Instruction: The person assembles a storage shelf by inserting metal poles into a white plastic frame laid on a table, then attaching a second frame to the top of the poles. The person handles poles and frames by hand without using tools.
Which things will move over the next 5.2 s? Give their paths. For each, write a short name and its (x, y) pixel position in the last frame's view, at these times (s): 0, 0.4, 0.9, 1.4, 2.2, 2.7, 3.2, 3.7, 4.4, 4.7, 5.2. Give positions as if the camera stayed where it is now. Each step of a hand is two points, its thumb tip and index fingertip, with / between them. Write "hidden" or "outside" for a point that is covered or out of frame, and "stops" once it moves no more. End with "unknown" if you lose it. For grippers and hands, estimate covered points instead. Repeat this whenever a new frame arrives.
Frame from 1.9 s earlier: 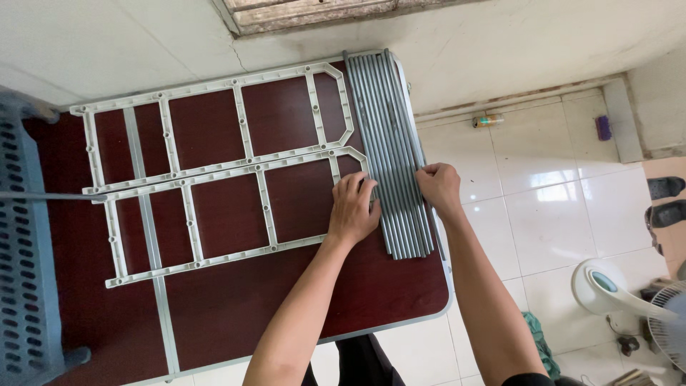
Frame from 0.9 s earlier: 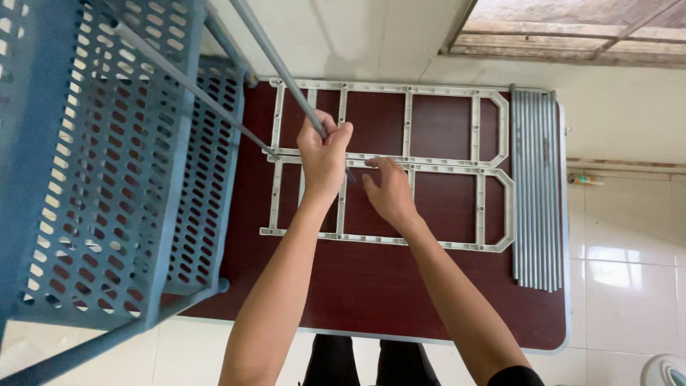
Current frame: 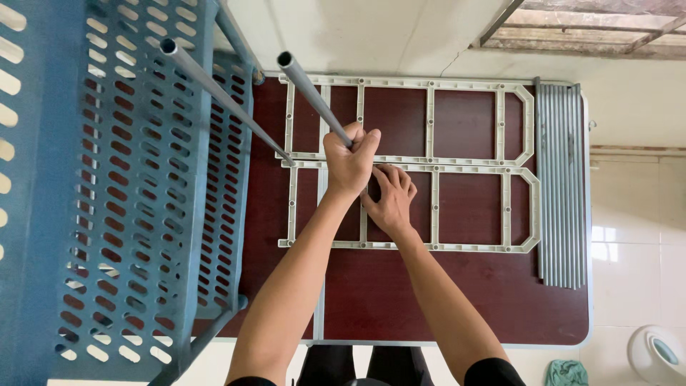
gray metal pole: (325, 113) (399, 116) (387, 121) (323, 122) stops
gray metal pole: hidden hidden hidden hidden (527, 183) (534, 185) (552, 177) (590, 129) (483, 91) (484, 94) (503, 115)
left hand: (377, 132)/(356, 156) (402, 140)/(382, 160) (399, 138)/(379, 159) (422, 190)/(403, 183) (529, 175)/(516, 174) (527, 176)/(517, 178) (539, 173)/(527, 180) (560, 153)/(556, 153) (487, 116)/(461, 146) (480, 123)/(457, 149) (480, 138)/(459, 158)
right hand: (362, 194)/(372, 168) (365, 196)/(375, 170) (365, 197)/(376, 175) (473, 183)/(472, 175) (541, 203)/(537, 187) (536, 202)/(534, 195) (534, 195)/(534, 197) (537, 185)/(544, 175) (432, 195)/(440, 171) stops

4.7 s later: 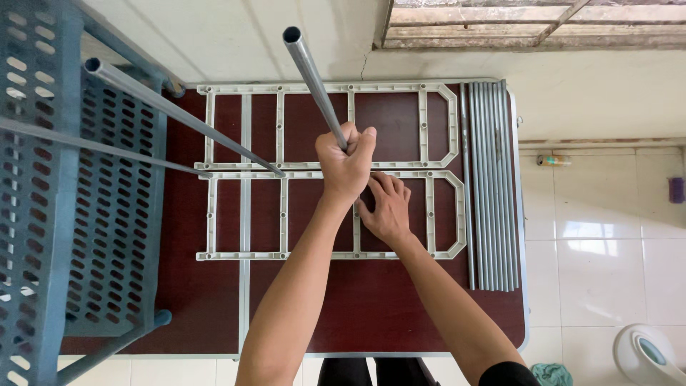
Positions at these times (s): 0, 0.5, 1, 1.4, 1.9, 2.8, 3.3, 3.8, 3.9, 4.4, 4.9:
gray metal pole: (325, 104) (348, 126) (359, 137) (363, 133) (363, 142) stops
gray metal pole: hidden hidden hidden hidden (489, 192) (516, 166) (513, 129) (553, 123) (545, 119) (498, 99) (529, 117)
left hand: (372, 130)/(349, 158) (378, 145)/(356, 167) (379, 149)/(358, 170) (376, 164)/(361, 149) (438, 203)/(438, 180) (475, 204)/(472, 188) (460, 156)/(466, 136) (472, 165)/(470, 171) (473, 157)/(474, 163) (478, 137)/(451, 162) (487, 148)/(459, 170)
right hand: (358, 203)/(365, 178) (359, 203)/(364, 180) (360, 204)/(365, 180) (390, 200)/(389, 188) (465, 177)/(467, 178) (488, 150)/(493, 155) (473, 187)/(473, 177) (447, 209)/(448, 185) (442, 207)/(443, 187) (432, 207)/(435, 186) (436, 209)/(433, 195)

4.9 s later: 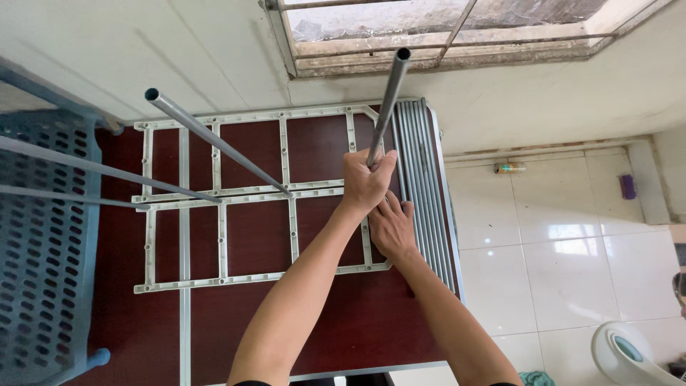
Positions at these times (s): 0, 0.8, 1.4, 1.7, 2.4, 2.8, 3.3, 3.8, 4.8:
gray metal pole: (384, 118) (382, 123) (374, 146) (383, 132) (422, 146) stops
gray metal pole: hidden hidden hidden (407, 204) (411, 203) (420, 188) (336, 165) (79, 231) (52, 225)
left hand: (392, 153)/(371, 176) (391, 156)/(370, 179) (389, 164)/(370, 187) (387, 171)/(373, 177) (363, 223)/(352, 205) (405, 229)/(402, 215) (307, 233)/(313, 225) (119, 247)/(136, 250) (78, 228)/(89, 251)
right hand: (373, 218)/(370, 204) (374, 216)/(369, 200) (375, 219)/(370, 207) (401, 210)/(403, 204) (409, 201)/(415, 208) (410, 208)/(412, 210) (316, 236)/(315, 227) (233, 263)/(231, 249) (164, 279)/(161, 249)

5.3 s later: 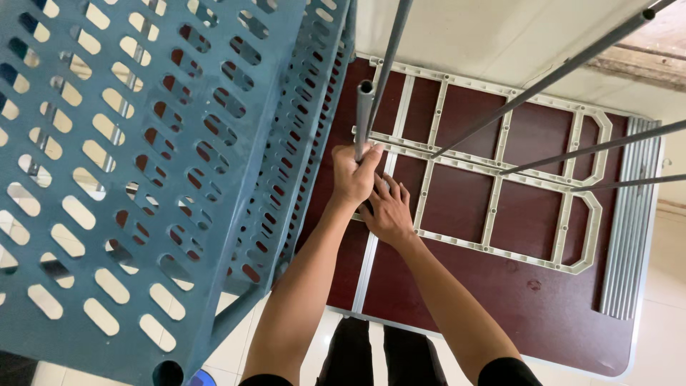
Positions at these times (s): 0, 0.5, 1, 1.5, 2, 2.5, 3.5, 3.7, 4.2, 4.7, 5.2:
gray metal pole: (361, 134) (373, 132) (322, 128) stops
gray metal pole: hidden hidden hidden hidden hidden (676, 240) outside outside (434, 162) (436, 145) (474, 130)
left hand: (379, 144)/(364, 168) (384, 147)/(375, 166) (399, 172)/(375, 149) (520, 232)/(530, 220) (572, 277)/(585, 267) (566, 277)/(579, 267) (604, 234)/(614, 233) (562, 228)/(563, 226) (466, 180)/(442, 201) (460, 175)/(437, 193) (471, 175)/(448, 190)
right hand: (360, 208)/(364, 182) (364, 209)/(367, 187) (406, 200)/(412, 165) (543, 234)/(545, 216) (610, 280)/(619, 280) (599, 275)/(606, 281) (542, 249)/(545, 248) (501, 236)/(504, 227) (436, 228)/(450, 202) (428, 228)/(440, 200) (428, 226)/(436, 209)

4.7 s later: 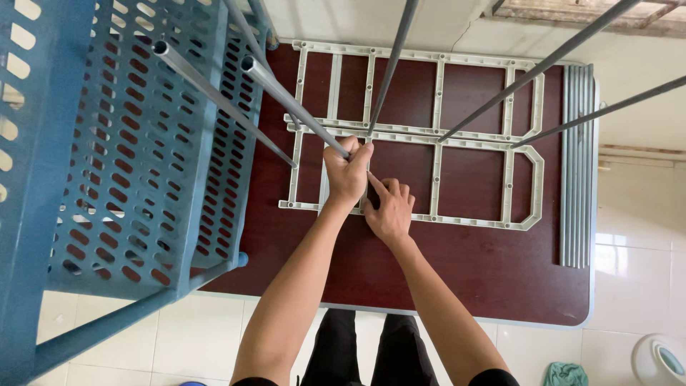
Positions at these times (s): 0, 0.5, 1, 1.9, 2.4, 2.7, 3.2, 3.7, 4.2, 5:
gray metal pole: (304, 117) (339, 96) (387, 113) (379, 131) stops
gray metal pole: hidden hidden hidden hidden hidden hidden (572, 172) (566, 174) (666, 153) (454, 136)
left hand: (369, 145)/(350, 165) (380, 142)/(361, 161) (392, 147)/(374, 164) (392, 172)/(373, 162) (499, 196)/(501, 189) (524, 213)/(530, 197) (518, 219)/(516, 196) (535, 211)/(528, 188) (565, 196)/(566, 193) (481, 155)/(455, 182)
right hand: (365, 202)/(371, 174) (365, 200)/(371, 183) (367, 203)/(373, 193) (416, 191)/(415, 172) (523, 195)/(521, 184) (547, 214)/(553, 209) (544, 216)/(553, 220) (539, 217)/(531, 219) (513, 216)/(515, 209) (433, 206)/(437, 190)

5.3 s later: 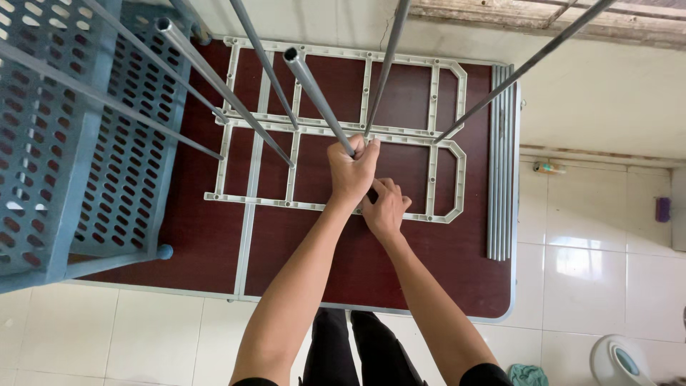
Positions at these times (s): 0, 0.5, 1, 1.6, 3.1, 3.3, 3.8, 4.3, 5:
gray metal pole: (326, 113) (355, 89) (376, 99) (338, 106) (372, 111) stops
gray metal pole: hidden hidden hidden hidden (488, 166) (486, 164) (481, 164) (490, 111) (451, 116)
left hand: (376, 141)/(357, 165) (386, 134)/(368, 153) (398, 128)/(373, 150) (375, 122)/(350, 151) (384, 195)/(375, 185) (413, 204)/(411, 196) (435, 206)/(434, 195) (480, 158)/(485, 149) (474, 146)/(449, 162)
right hand: (364, 197)/(367, 184) (364, 197)/(368, 185) (364, 195)/(366, 186) (374, 204)/(361, 184) (480, 198)/(487, 197) (481, 201)/(489, 203) (473, 196)/(474, 201) (460, 195)/(461, 192) (427, 197)/(436, 185)

